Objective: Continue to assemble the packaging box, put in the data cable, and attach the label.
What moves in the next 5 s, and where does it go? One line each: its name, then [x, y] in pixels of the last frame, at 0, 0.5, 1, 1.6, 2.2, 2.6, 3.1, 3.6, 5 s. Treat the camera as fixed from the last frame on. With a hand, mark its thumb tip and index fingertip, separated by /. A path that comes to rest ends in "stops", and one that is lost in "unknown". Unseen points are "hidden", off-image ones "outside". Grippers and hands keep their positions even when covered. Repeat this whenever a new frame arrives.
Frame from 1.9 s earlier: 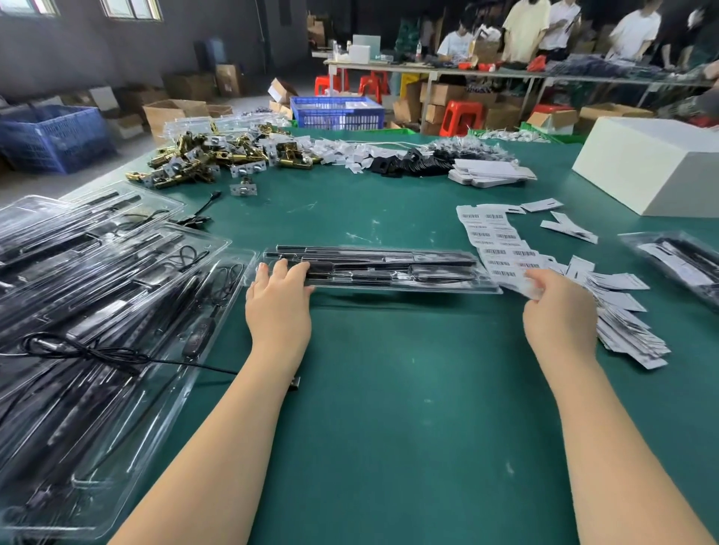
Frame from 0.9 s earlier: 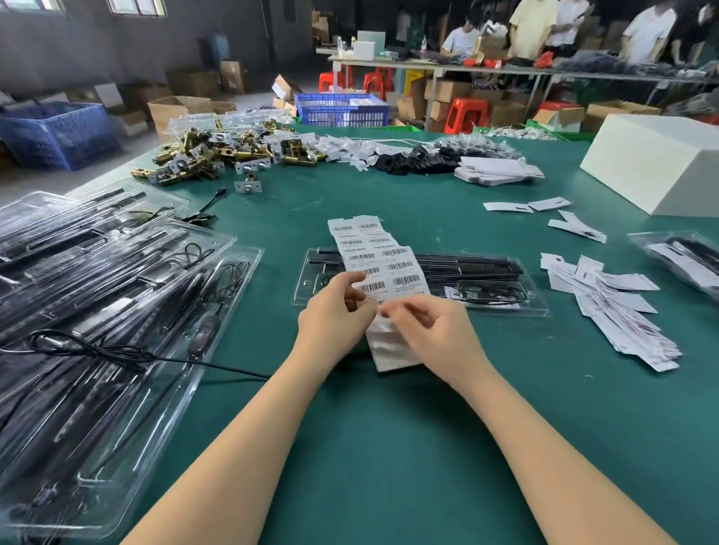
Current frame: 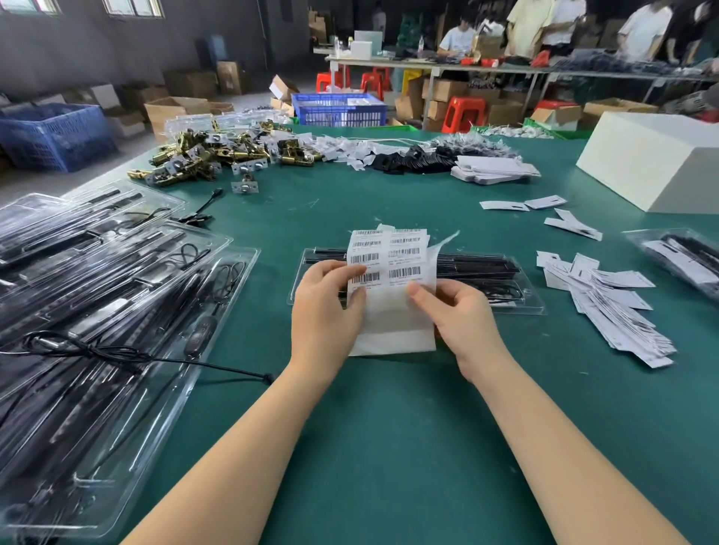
clear blister tray of black light bars: [438, 281] [438, 281] [438, 281] [438, 281] [438, 281] [417, 280] [415, 283] [415, 280] [410, 284]
white sheet of barcode labels: [392, 288] [409, 286] [414, 291] [527, 275] [569, 286] [587, 306] stops
small barcode sticker: hidden hidden hidden [338, 279] [340, 293] [338, 293] [337, 279] [395, 297] [455, 242]
left hand: [360, 289]/[366, 269] [398, 287]/[400, 277] [385, 285]/[396, 283] [319, 263]/[326, 287] [322, 275]/[321, 306] [321, 273]/[319, 306] [320, 258]/[323, 281] [396, 288]/[381, 297] [340, 293]/[329, 278]
right hand: [409, 284]/[407, 289] [392, 308]/[398, 310] [384, 299]/[408, 315] [568, 291]/[561, 279] [604, 309]/[591, 279] [537, 295]/[533, 284] [513, 281]/[512, 272] [399, 285]/[396, 307] [444, 292]/[455, 254]

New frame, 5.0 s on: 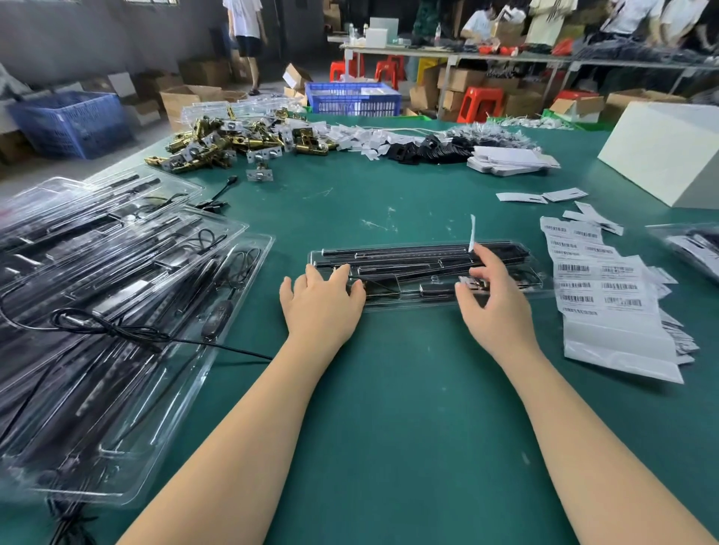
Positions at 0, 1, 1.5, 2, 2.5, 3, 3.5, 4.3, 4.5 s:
clear blister tray of black light bars: [425, 274] [450, 288] stops
small barcode sticker: [472, 233] [405, 249] [390, 271] [390, 272] [381, 292] stops
left hand: [354, 281]/[343, 267] [357, 268]/[361, 260] [367, 269]/[368, 275] [371, 266]/[369, 278] [366, 287]/[358, 298] [367, 290]/[359, 300] [359, 292]/[380, 289] [331, 297]/[340, 271] [327, 292]/[343, 257]
right hand: [459, 282]/[472, 244] [423, 243]/[423, 249] [409, 264]/[408, 269] [410, 266]/[407, 271] [393, 279]/[397, 292] [392, 289]/[396, 297] [405, 302]/[378, 292] [440, 291]/[431, 274] [407, 292]/[426, 271]

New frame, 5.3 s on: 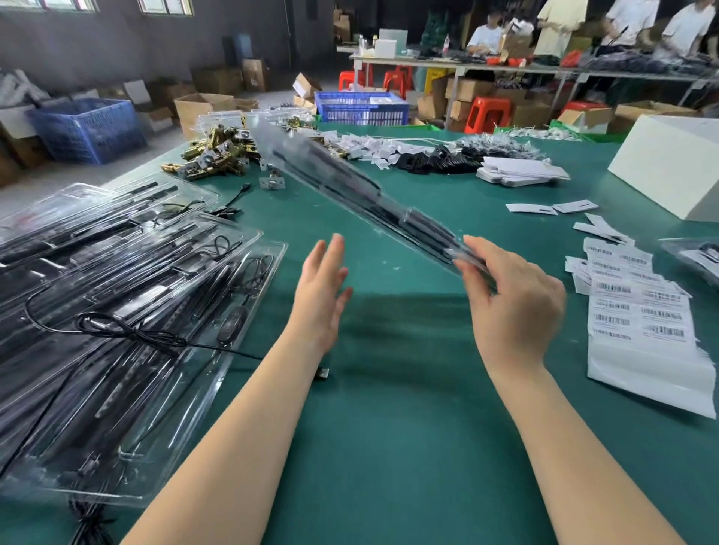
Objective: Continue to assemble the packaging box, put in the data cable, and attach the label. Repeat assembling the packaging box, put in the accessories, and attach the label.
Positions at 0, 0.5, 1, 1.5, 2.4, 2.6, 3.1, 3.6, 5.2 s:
clear blister tray of black light bars: [376, 205] [418, 159] [388, 243] [460, 215] hidden hidden hidden [711, 249] [711, 249]
clear blister tray of black light bars: [135, 275] [135, 275] [135, 275] [135, 275] [135, 275] [135, 275] [135, 275] [135, 275] [103, 297]
left hand: [334, 238]/[327, 239] [410, 289]/[414, 271] [395, 287]/[394, 284] [398, 282]/[407, 279] unknown
right hand: [467, 254]/[473, 240] [487, 236]/[505, 220] [470, 276]/[489, 278] [530, 239]/[513, 243] unknown

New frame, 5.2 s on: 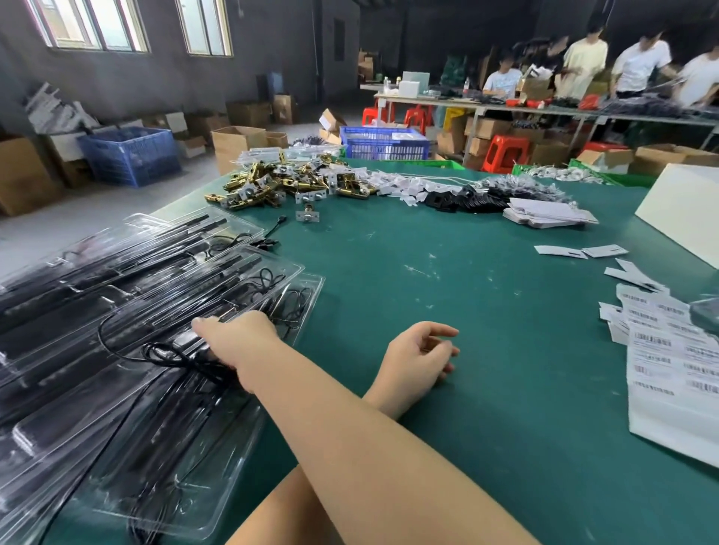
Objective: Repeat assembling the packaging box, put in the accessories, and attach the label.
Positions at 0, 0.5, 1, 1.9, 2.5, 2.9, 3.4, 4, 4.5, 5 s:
clear blister tray of black light bars: [169, 326] [204, 308] [241, 289] [443, 269] [452, 326] [449, 328] [446, 323] [455, 326] [432, 320] [379, 281]
clear blister tray of black light bars: [146, 270] [146, 270] [146, 270] [146, 270] [146, 270] [146, 270] [374, 283] [352, 274] [392, 272] [392, 272]
bundled black USB cable: hidden hidden hidden [338, 436] [338, 436] [338, 436] [338, 436] [338, 436] [338, 436] [318, 446]
bundled black USB cable: [185, 360] [185, 360] [333, 243] [406, 286] [462, 343] [354, 238] [324, 254] stops
left hand: [443, 342]/[457, 334] [442, 340]/[454, 332] [442, 342]/[453, 335] [471, 347]/[475, 328] [393, 323]/[432, 316] [392, 219]/[401, 255] [377, 310]/[335, 296] [358, 299]/[354, 278] [395, 317]/[382, 332] [342, 280]/[336, 298]

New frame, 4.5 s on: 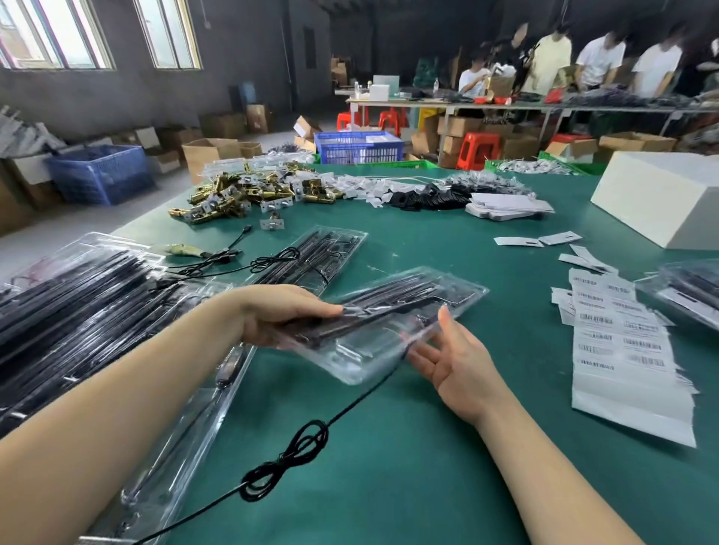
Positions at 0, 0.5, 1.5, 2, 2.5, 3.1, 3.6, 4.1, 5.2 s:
clear blister tray of black light bars: [380, 317] [327, 284] [385, 317] stops
bundled black USB cable: [286, 460] [233, 446] [455, 265] [419, 311] [428, 315] [411, 312] [423, 316] [445, 328] [441, 329]
left hand: [342, 317]/[333, 333] [289, 285]/[285, 302] [431, 294]/[408, 265] [420, 294]/[431, 301] [430, 304]/[444, 302] [420, 301]/[426, 306] [431, 307]/[436, 313] [450, 325]/[457, 332] [448, 324]/[454, 335]
right hand: [432, 309]/[415, 314] [193, 480]/[169, 481] [481, 242]/[458, 236] [470, 304]/[463, 308] [449, 326]/[451, 304] [433, 350]/[442, 320] [488, 322]/[500, 303] [457, 325]/[473, 293] [453, 328]/[452, 308]

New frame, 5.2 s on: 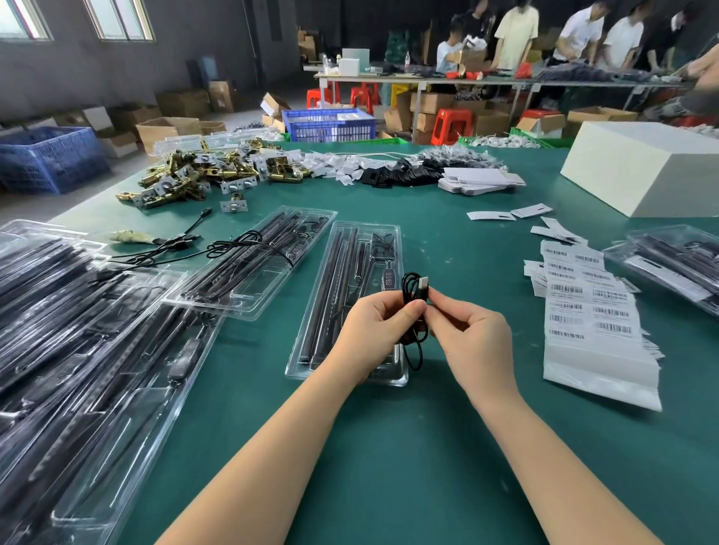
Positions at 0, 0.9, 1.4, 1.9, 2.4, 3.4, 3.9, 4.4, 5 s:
bundled black USB cable: [413, 308] [372, 282] [424, 295] [432, 301] [489, 290] [432, 344] [431, 342] [418, 320] [413, 305]
left hand: [420, 302]/[426, 313] [372, 271]/[383, 283] [428, 300]/[436, 288] [435, 309]/[410, 258] [425, 343]/[431, 333] [417, 339]/[430, 313] [411, 336]/[438, 318] [423, 330]/[425, 321] [423, 322]/[419, 324]
right hand: [425, 306]/[423, 285] [401, 335]/[405, 328] [434, 292]/[420, 288] [441, 297]/[421, 301] [506, 271]/[488, 270] [421, 315]/[416, 338] [435, 330]/[435, 340] [430, 333]/[419, 344] [411, 317]/[409, 305]

